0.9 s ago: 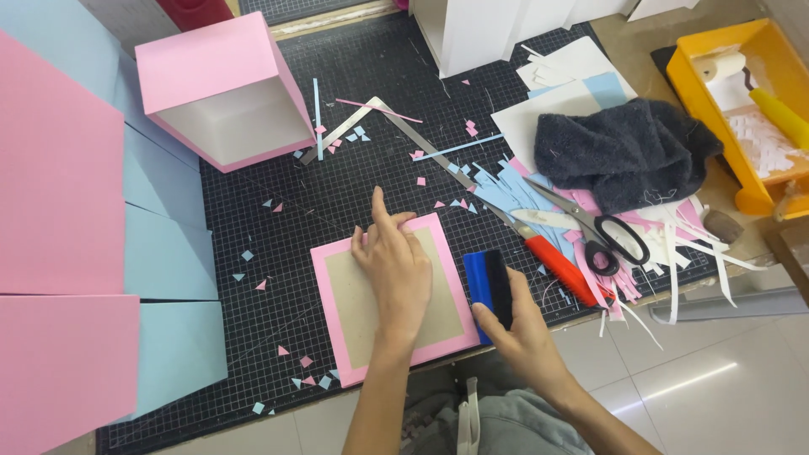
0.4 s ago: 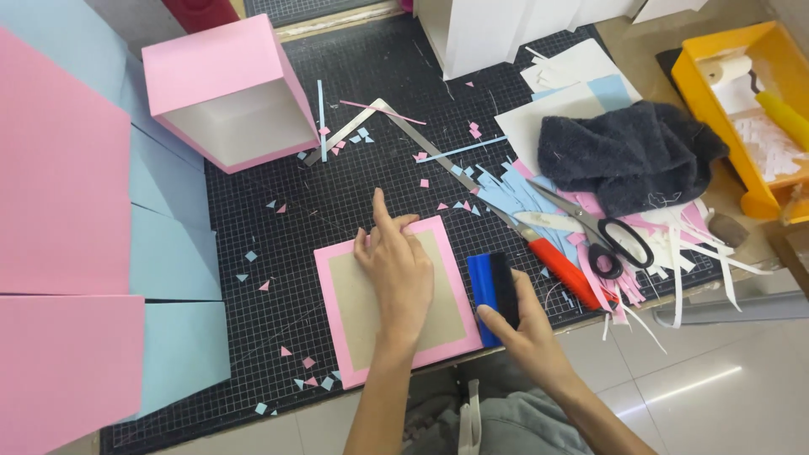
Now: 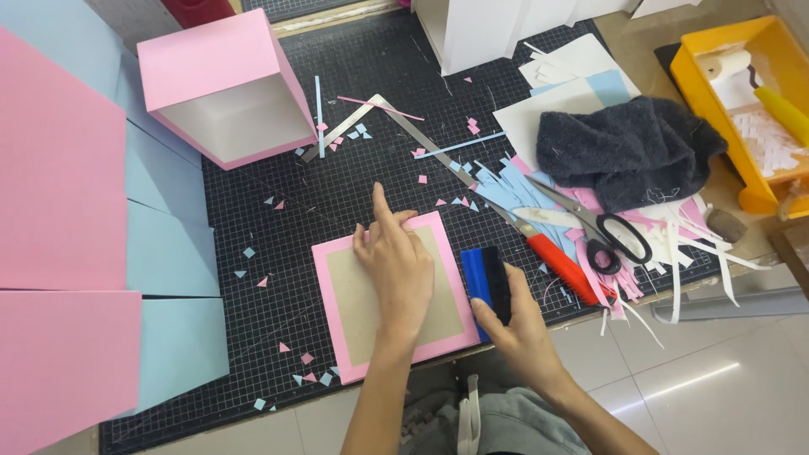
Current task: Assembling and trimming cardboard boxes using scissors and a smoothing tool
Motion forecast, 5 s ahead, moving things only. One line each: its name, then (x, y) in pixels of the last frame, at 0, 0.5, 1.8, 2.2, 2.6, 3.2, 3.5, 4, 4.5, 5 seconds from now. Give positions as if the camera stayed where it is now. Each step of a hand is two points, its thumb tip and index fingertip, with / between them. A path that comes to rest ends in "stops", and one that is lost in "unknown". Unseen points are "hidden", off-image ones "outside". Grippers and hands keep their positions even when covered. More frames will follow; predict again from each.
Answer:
blue squeegee with black felt edge: (485, 288) (471, 238) (481, 284) (481, 284) (473, 255) (445, 179) (443, 157) (455, 220) (451, 204) (451, 208)
left hand: (405, 235)/(376, 184) (404, 231)/(377, 184) (405, 239)/(371, 183) (405, 238)/(371, 183) (401, 232)/(372, 185) (403, 236)/(373, 186) (399, 235)/(372, 187) (398, 232)/(366, 188) (398, 232)/(363, 187) (397, 229)/(359, 186)
right hand: (476, 300)/(491, 263) (463, 251)/(479, 217) (471, 302)/(487, 263) (472, 300)/(485, 259) (462, 268)/(480, 232) (436, 194)/(452, 160) (433, 171)/(449, 140) (453, 228)/(440, 197) (437, 202)/(428, 196) (440, 217)/(435, 184)

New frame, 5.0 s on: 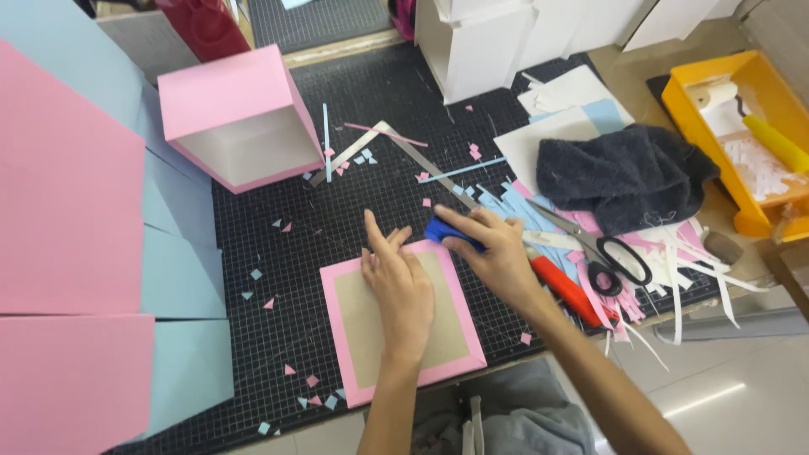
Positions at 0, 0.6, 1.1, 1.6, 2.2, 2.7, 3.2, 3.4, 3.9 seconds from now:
blue squeegee with black felt edge: (455, 233) (476, 332) (487, 349) (513, 361) (531, 361) (523, 360) (516, 367) (513, 366) (513, 350)
right hand: (445, 241)/(439, 209) (472, 342)/(459, 318) (482, 362)/(465, 341) (498, 367)/(513, 325) (523, 374)/(531, 331) (527, 379)/(511, 376) (516, 379)/(503, 378) (522, 388)/(495, 381) (514, 353)/(508, 321)

